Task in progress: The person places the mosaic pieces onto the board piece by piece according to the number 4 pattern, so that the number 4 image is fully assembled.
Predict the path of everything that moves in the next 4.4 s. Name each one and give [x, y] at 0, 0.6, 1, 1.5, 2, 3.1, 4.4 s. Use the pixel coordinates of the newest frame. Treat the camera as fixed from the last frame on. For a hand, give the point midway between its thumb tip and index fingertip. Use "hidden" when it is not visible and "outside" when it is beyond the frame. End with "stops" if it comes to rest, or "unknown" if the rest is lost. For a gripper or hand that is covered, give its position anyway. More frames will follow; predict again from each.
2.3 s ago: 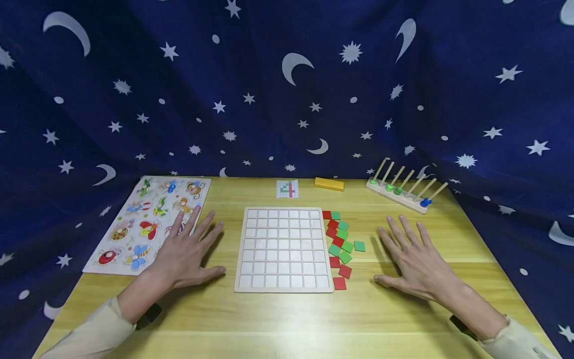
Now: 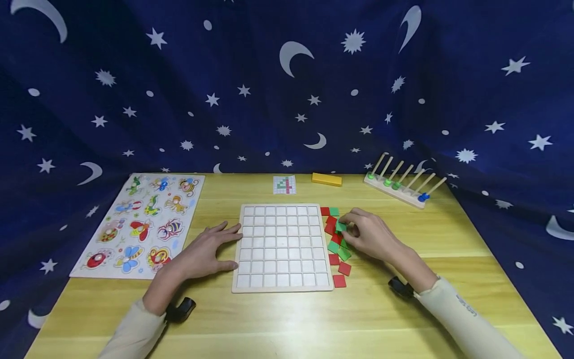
green square mosaic tile: [341, 226] [305, 214] [295, 210] stops
green square mosaic tile: [335, 211] hidden hidden hidden hidden [336, 208] [302, 213]
right hand: [349, 230] [312, 216] [301, 212] [299, 214] [318, 204] [344, 208] [308, 215]

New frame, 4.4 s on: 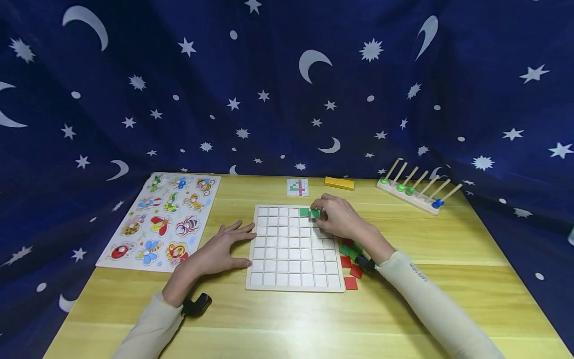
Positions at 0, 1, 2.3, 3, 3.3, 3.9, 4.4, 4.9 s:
green square mosaic tile: [315, 214] [295, 221] stops
right hand: [321, 217] [302, 224] [356, 221] [368, 234] stops

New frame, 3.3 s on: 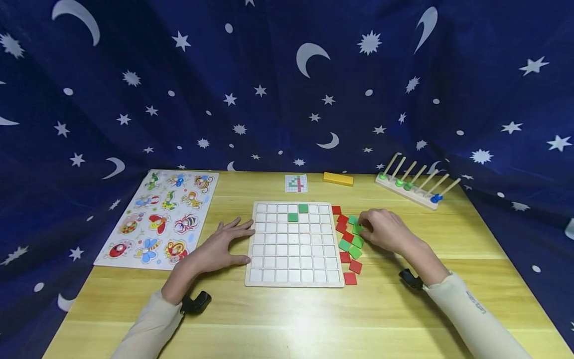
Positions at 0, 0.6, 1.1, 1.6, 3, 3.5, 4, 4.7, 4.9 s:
light green square mosaic tile: [356, 229] [360, 229] [362, 229] [362, 229] [301, 223] [287, 226] [280, 227] stops
right hand: [368, 232] [370, 231] [373, 232] [370, 231] [309, 228] [293, 229] [289, 231] [317, 228] [331, 228]

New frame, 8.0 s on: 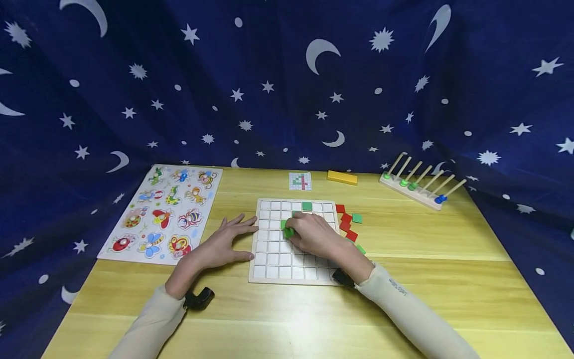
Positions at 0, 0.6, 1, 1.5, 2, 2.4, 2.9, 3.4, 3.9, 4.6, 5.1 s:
light green square mosaic tile: [289, 232] [275, 235] stops
green square mosaic tile: [357, 218] [357, 218] [357, 218] [357, 218] [357, 218] [357, 218] [357, 218] [352, 217] [329, 225] [300, 236] [281, 245]
right hand: [295, 237] [282, 239] [279, 239] [292, 229] [334, 219] [358, 219] [366, 220] [360, 221] [338, 228] [306, 241] [286, 249]

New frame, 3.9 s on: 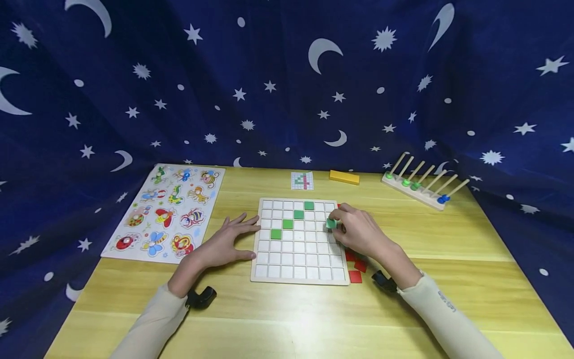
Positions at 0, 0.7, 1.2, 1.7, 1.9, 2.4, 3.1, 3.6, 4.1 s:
green square mosaic tile: [331, 224] [301, 236] [283, 244] [276, 245] stops
right hand: [339, 227] [308, 240] [288, 248] [281, 251] [281, 251] [300, 245] [351, 249] [366, 252] [370, 252]

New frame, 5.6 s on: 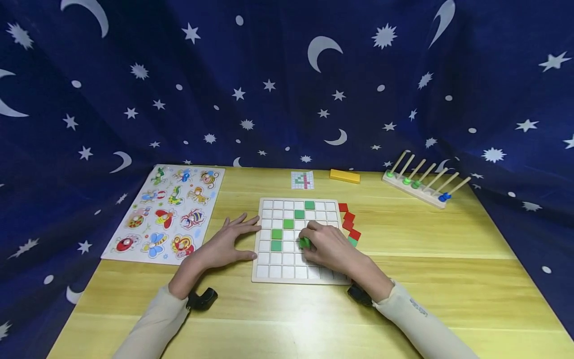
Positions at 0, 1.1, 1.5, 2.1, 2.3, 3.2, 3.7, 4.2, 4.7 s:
light green square mosaic tile: [304, 243] [289, 246] stops
green square mosaic tile: [352, 241] [352, 241] [352, 242] [351, 242] [355, 242] [363, 244] [342, 242] [312, 244] [301, 247]
right hand: [308, 248] [296, 250] [334, 246] [357, 248] [363, 248] [373, 248] [350, 246] [319, 247] [309, 250]

